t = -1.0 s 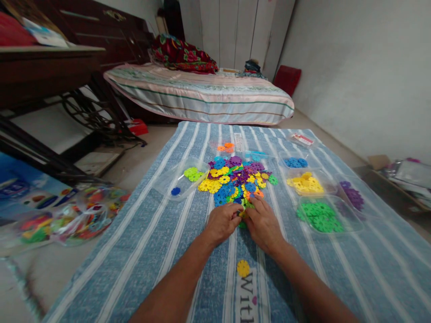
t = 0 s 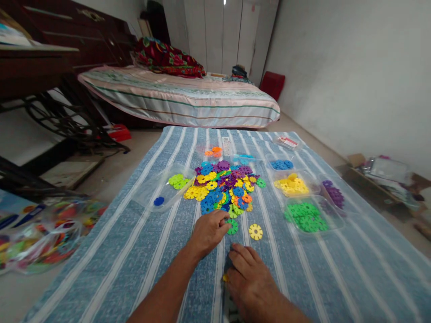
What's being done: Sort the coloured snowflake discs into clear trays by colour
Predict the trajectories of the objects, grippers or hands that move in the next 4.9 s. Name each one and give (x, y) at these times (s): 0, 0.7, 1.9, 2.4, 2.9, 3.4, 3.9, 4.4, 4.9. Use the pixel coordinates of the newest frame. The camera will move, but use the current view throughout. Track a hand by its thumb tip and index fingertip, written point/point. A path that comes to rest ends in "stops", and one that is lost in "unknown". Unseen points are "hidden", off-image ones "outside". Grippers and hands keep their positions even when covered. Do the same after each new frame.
left hand: (227, 226)/(229, 223) (227, 226)/(229, 224) (227, 227)/(229, 225) (215, 211)/(213, 200) (218, 215)/(223, 206) (213, 211)/(214, 206) (220, 196)/(218, 201) (272, 153)/(271, 155) (211, 205)/(210, 209)
right hand: (225, 280)/(225, 276) (257, 227)/(257, 226) (248, 206)/(245, 203) (248, 206)/(246, 207) (251, 205)/(247, 208) stops

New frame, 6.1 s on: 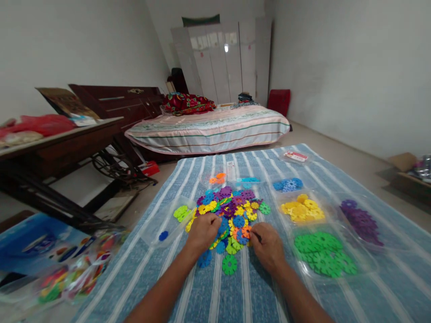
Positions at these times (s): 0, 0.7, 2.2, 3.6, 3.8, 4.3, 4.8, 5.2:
blue snowflake disc: (204, 258) (204, 258) (204, 258) (264, 198) hidden hidden hidden hidden
left hand: (220, 218)/(217, 233) (219, 225)/(219, 230) (243, 210)/(243, 212) (261, 197)/(258, 196) (267, 189)/(267, 187) (210, 234)/(212, 235) (220, 240)/(218, 236) (220, 240)/(221, 240)

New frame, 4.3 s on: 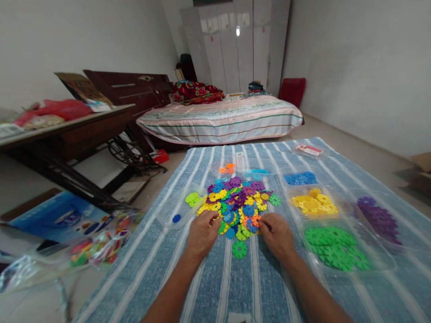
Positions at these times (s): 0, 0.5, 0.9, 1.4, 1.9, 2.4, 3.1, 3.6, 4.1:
left hand: (220, 219)/(222, 220) (229, 226)/(227, 222) (229, 225)/(229, 225) (230, 224)/(230, 225) (230, 224)/(231, 220) (229, 223)/(230, 220) (242, 183)/(244, 184) (236, 198)/(236, 197) (243, 233)/(243, 220)

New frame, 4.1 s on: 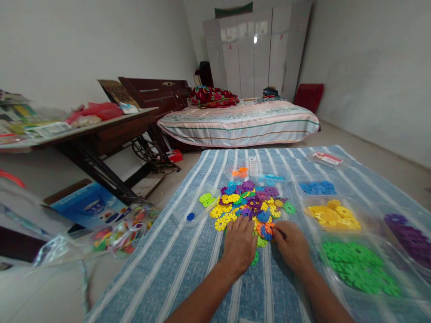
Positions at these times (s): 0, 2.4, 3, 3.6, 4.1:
purple snowflake disc: hidden hidden (253, 209) (377, 217) hidden
left hand: (256, 236)/(256, 224) (285, 214)/(286, 213) (253, 214)/(252, 213) (388, 231)/(379, 224) (265, 210)/(266, 211)

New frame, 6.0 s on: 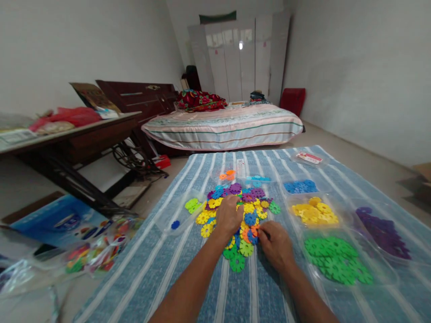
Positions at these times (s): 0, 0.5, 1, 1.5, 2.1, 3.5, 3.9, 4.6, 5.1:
left hand: (242, 206)/(242, 201) (243, 216)/(234, 206) (244, 241)/(244, 235) (228, 233)/(228, 226) (219, 229)/(211, 221) (228, 217)/(220, 209) (228, 204)/(218, 198) (232, 189)/(225, 189) (233, 195)/(228, 193)

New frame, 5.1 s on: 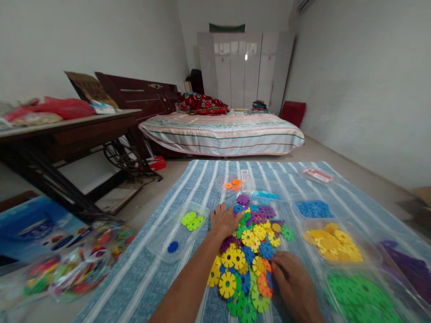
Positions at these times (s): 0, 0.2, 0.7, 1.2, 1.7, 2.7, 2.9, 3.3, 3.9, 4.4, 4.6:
purple square snowflake piece: hidden hidden hidden (266, 246) (266, 246) (266, 246) (250, 315) outside (406, 274) hidden hidden
left hand: (242, 213)/(234, 210) (246, 227)/(238, 221) (257, 213)/(252, 208) (284, 224)/(275, 214) (271, 259)/(269, 243) (218, 263)/(220, 248) (214, 260)/(214, 248) (225, 266)/(227, 250) (221, 259)/(224, 247) (214, 257)/(217, 252) (213, 258)/(218, 255)
right hand: (275, 266)/(269, 263) (275, 265)/(269, 263) (276, 264)/(268, 263) (276, 263)/(268, 264) (275, 264)/(273, 271) (277, 271)/(275, 275) (262, 308)/(264, 296) outside/(257, 317) (425, 276)/(418, 267) (332, 303)/(326, 290) (245, 316)/(244, 295)

